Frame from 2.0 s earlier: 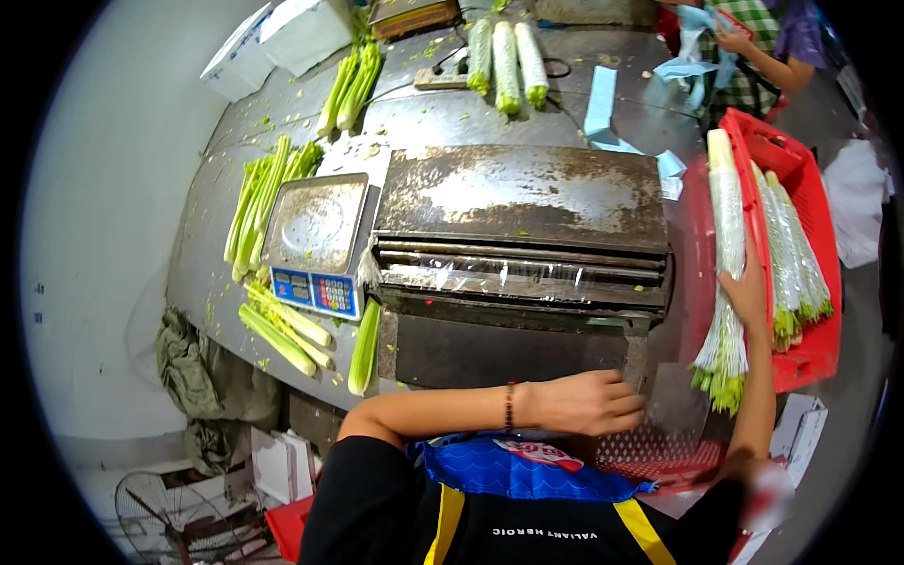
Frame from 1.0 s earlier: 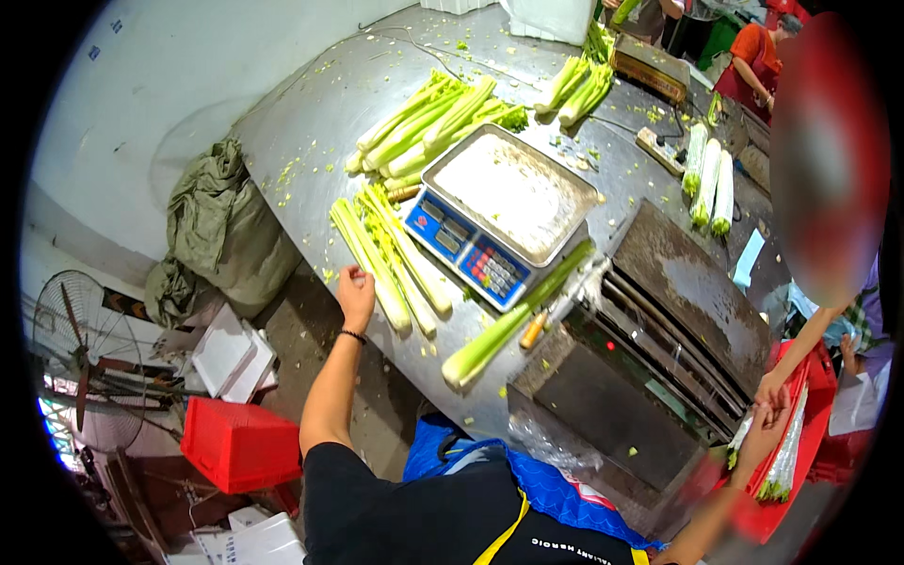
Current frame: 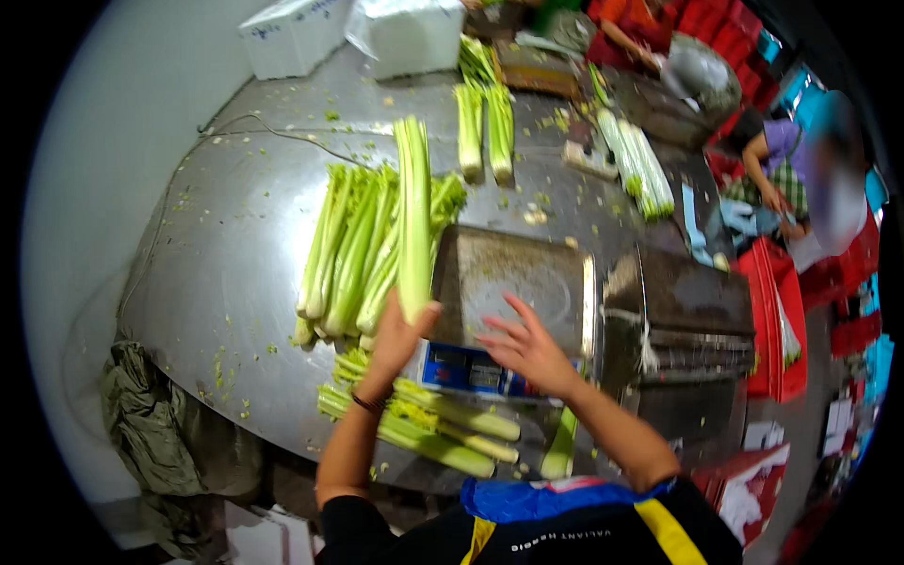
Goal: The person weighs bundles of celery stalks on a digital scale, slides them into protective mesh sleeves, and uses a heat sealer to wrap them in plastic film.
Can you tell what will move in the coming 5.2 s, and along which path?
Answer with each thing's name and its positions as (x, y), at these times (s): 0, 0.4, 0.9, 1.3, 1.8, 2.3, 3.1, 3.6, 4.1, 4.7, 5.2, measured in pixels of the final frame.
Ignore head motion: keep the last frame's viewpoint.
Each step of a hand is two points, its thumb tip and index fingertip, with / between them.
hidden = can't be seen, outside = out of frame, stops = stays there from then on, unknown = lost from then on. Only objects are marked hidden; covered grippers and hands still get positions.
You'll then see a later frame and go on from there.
slim celery bunch: (414, 219) (473, 287) (500, 297) (500, 297) (484, 292) (499, 297) stops
broad green celery stalk: (564, 435) (564, 435) (564, 435) (564, 435) (564, 435) (563, 423) (630, 389) (484, 279) (484, 290) (493, 292) (482, 287)
left hand: (436, 308)/(421, 294) (496, 427)/(489, 406) (462, 479)/(452, 467) (452, 483)/(443, 471) (441, 479)/(434, 468) (453, 471)/(447, 461) (516, 466)/(516, 452) (474, 456)/(468, 443) (470, 454)/(466, 440) (467, 467)/(464, 452) (464, 461)/(460, 447)
right hand: (497, 358)/(507, 303) (545, 319)/(519, 274) (566, 284)/(571, 238) (562, 290)/(567, 251) (511, 319)/(515, 272) (550, 430)/(568, 394) (590, 479)/(630, 444) (565, 321)/(550, 285) (562, 336)/(558, 282) (586, 324)/(596, 274) (569, 327)/(565, 292)

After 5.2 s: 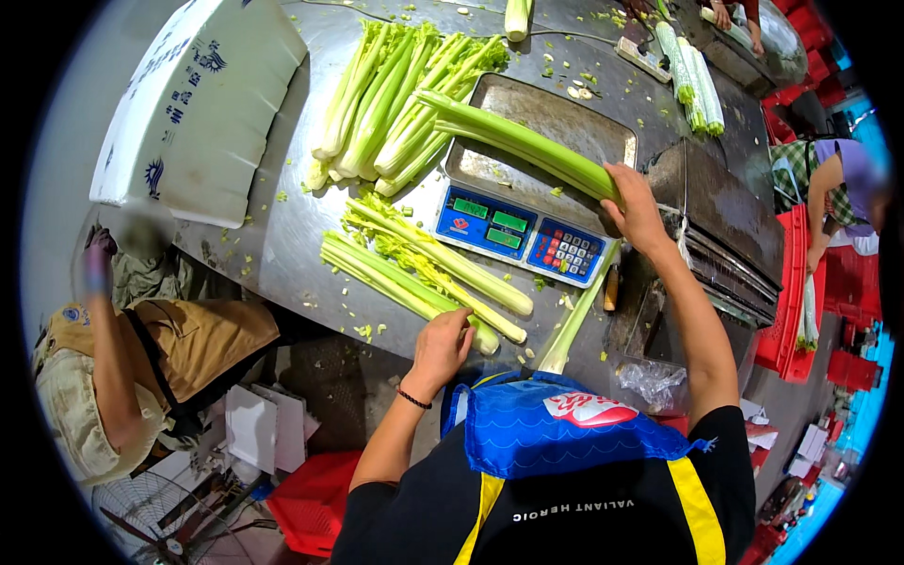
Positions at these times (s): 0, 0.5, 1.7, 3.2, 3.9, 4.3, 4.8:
broad green celery stalk: (523, 137) (435, 219) (421, 315) (430, 259) (450, 291) (457, 242) (442, 278)
small pale celery bunch: (403, 287) (403, 287) (403, 287) (410, 273) (437, 297) (438, 306) (426, 310)
left hand: (471, 330)/(470, 313) (471, 333)/(466, 318) (443, 341)/(449, 334) (479, 303)/(466, 279) (489, 319)/(480, 295) (489, 311)/(480, 292) (469, 318)/(468, 309)
right hand: (607, 206)/(609, 166) (547, 290)/(543, 254) (538, 333)/(540, 312) (509, 327)/(517, 303) (534, 353)/(540, 321) (554, 316)/(563, 292) (526, 300)/(550, 260)

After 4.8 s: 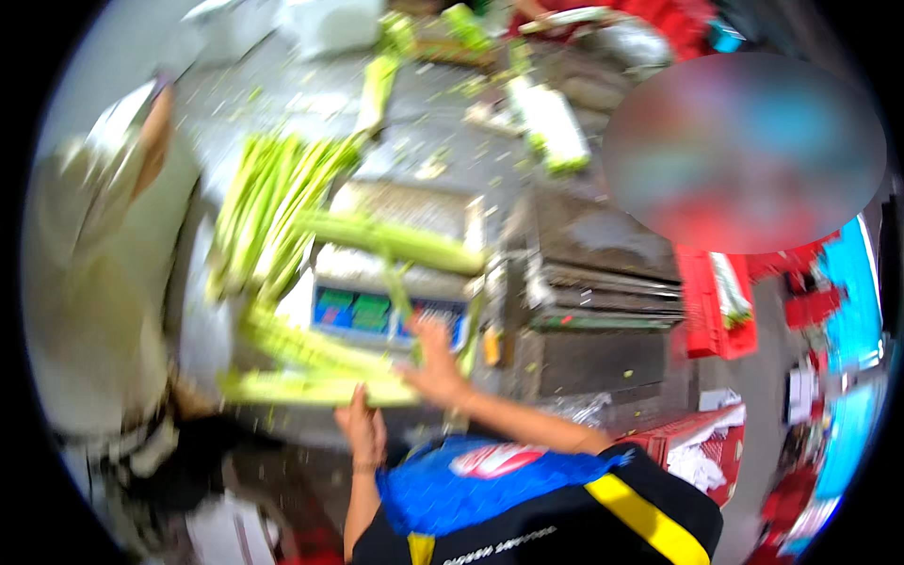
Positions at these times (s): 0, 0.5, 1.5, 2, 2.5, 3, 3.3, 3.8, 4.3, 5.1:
slim celery bunch: (395, 242) (395, 242) (395, 242) (395, 242) (395, 242) (361, 212) (364, 208) (299, 358) (314, 386) (308, 382)
small pale celery bunch: (322, 388) (325, 393) (319, 391) (322, 388) (305, 396) stops
thin celery stalk: (398, 290) (424, 144) (374, 248) (374, 248) (374, 248) (352, 245) (361, 232) (298, 369) (315, 395) hidden
left hand: (355, 388)/(354, 380) (335, 384)/(346, 378) (346, 391)/(349, 405) (346, 398)/(351, 423) (354, 310)/(348, 300) (413, 343)/(414, 335) (380, 382)/(380, 377) (337, 391)/(334, 384) (302, 369)/(288, 361) (226, 237)/(246, 246)
right hand: (396, 361)/(408, 318) (454, 273)/(466, 224) (477, 301)/(475, 282) (464, 325)/(454, 302) (684, 522)/(687, 506) (431, 268)/(421, 201) (437, 257)/(411, 198) (386, 408)/(353, 364) (383, 407)/(362, 385) (265, 268)/(268, 266)

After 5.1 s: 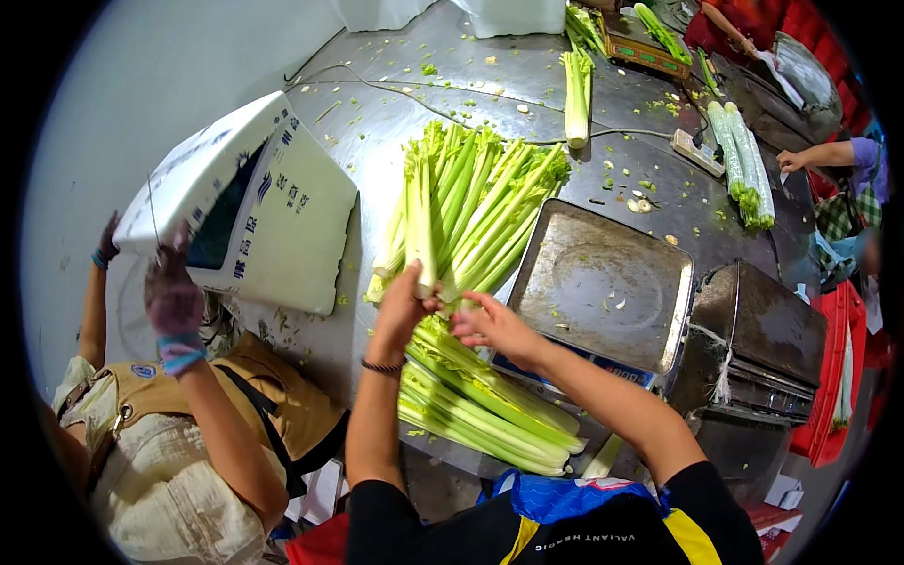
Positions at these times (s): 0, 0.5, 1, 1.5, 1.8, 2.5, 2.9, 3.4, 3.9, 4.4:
pale leafy celery bunch: (421, 226) (458, 329) (458, 399) (479, 400) stops
large leafy celery bunch: (456, 205) (456, 205) (441, 211) (513, 307) (566, 259) (601, 278) (601, 278) (579, 273) (617, 321) (621, 324)
left hand: (413, 264)/(434, 276) (375, 328)/(371, 329) (427, 281)/(399, 265) (563, 413)/(553, 391) (569, 440)/(568, 410) (526, 451)/(532, 422) (555, 451)/(553, 425) (610, 430)/(610, 418) (606, 352)/(610, 331) (614, 387)/(601, 360)
right hand: (461, 315)/(457, 302) (505, 414)/(501, 366) (522, 457)/(497, 430) (519, 376)/(536, 289) (631, 339)/(614, 267) (703, 379)/(710, 360) (728, 341)/(730, 325) (647, 330)/(640, 270) (664, 352)/(614, 354) (633, 394)/(614, 353)

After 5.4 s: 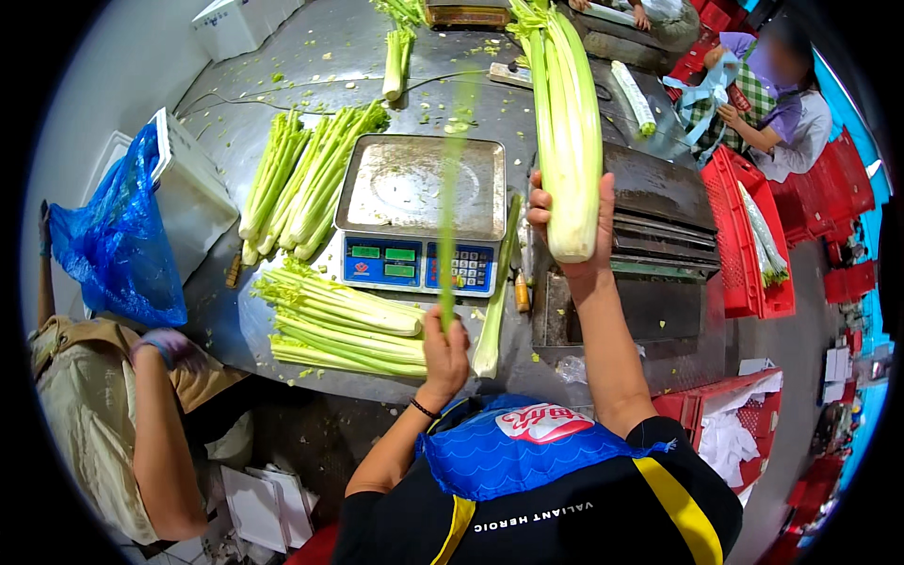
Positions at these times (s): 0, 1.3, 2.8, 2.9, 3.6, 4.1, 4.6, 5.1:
large leafy celery bunch: (568, 134) (367, 214) (397, 185) (394, 184) (386, 187) (402, 203) (410, 192) (426, 154)
narrow green celery stalk: (451, 205) (525, 280) stops
long curved celery stalk: hidden hidden hidden hidden hidden (666, 93) (560, 201) (521, 251)
left hand: (454, 320)/(449, 307) (383, 219)/(392, 200) (442, 324)/(449, 317) (442, 296)/(451, 288) (454, 212)/(447, 203) (433, 202)/(430, 192) (459, 187)/(461, 195) (462, 283)/(458, 268)
right hand: (615, 175)/(548, 160) (469, 246)/(467, 197) (480, 201)/(475, 170) (474, 207)/(469, 174) (470, 215)/(475, 199) (584, 182)/(602, 162) (545, 296)/(565, 269) (515, 313)/(529, 280)

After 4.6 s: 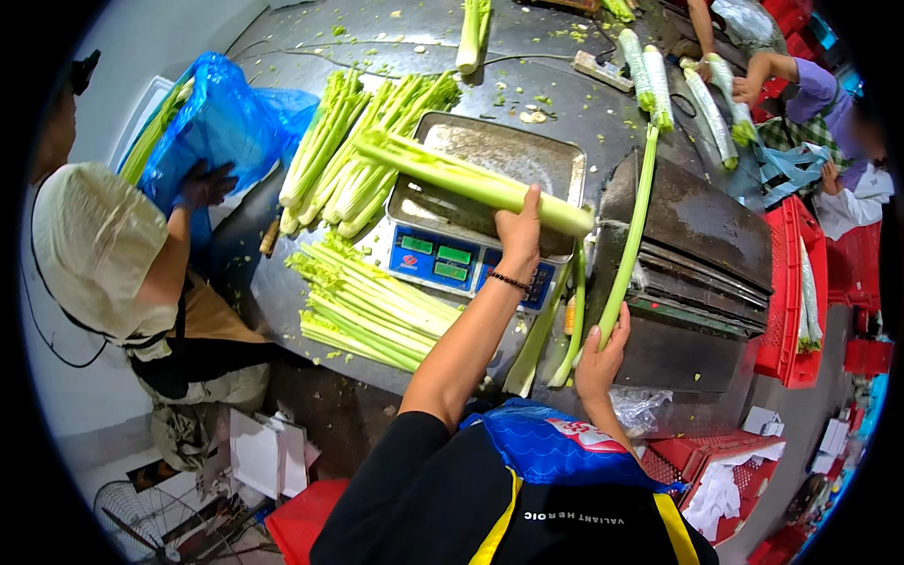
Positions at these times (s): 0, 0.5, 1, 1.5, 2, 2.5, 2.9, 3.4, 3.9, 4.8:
large leafy celery bunch: (473, 181) (496, 142) (496, 142) (478, 139) (469, 169) (481, 168) stops
long curved celery stalk: (636, 233) (581, 272) (557, 305) stops
white mesh sleeve: hidden hidden hidden hidden (771, 470) (748, 457) (809, 416) (670, 562) (394, 374) (417, 392)
left hand: (529, 189)/(529, 197) (515, 300)/(513, 280) (483, 375)/(484, 362) (458, 360)/(460, 344) (490, 333)/(502, 324) (494, 387)/(499, 375) (667, 441)/(677, 398) (524, 442)/(555, 437) (446, 385)/(441, 357) (419, 377)/(400, 387)
right hand: (596, 328)/(622, 303) (560, 332)/(582, 302) (567, 302)/(573, 275) (550, 194)/(548, 154) (562, 266)/(582, 230) (717, 448)/(718, 454) (755, 462)/(769, 457) (651, 461)/(615, 412) (455, 385)/(438, 368) (473, 440)/(446, 374)

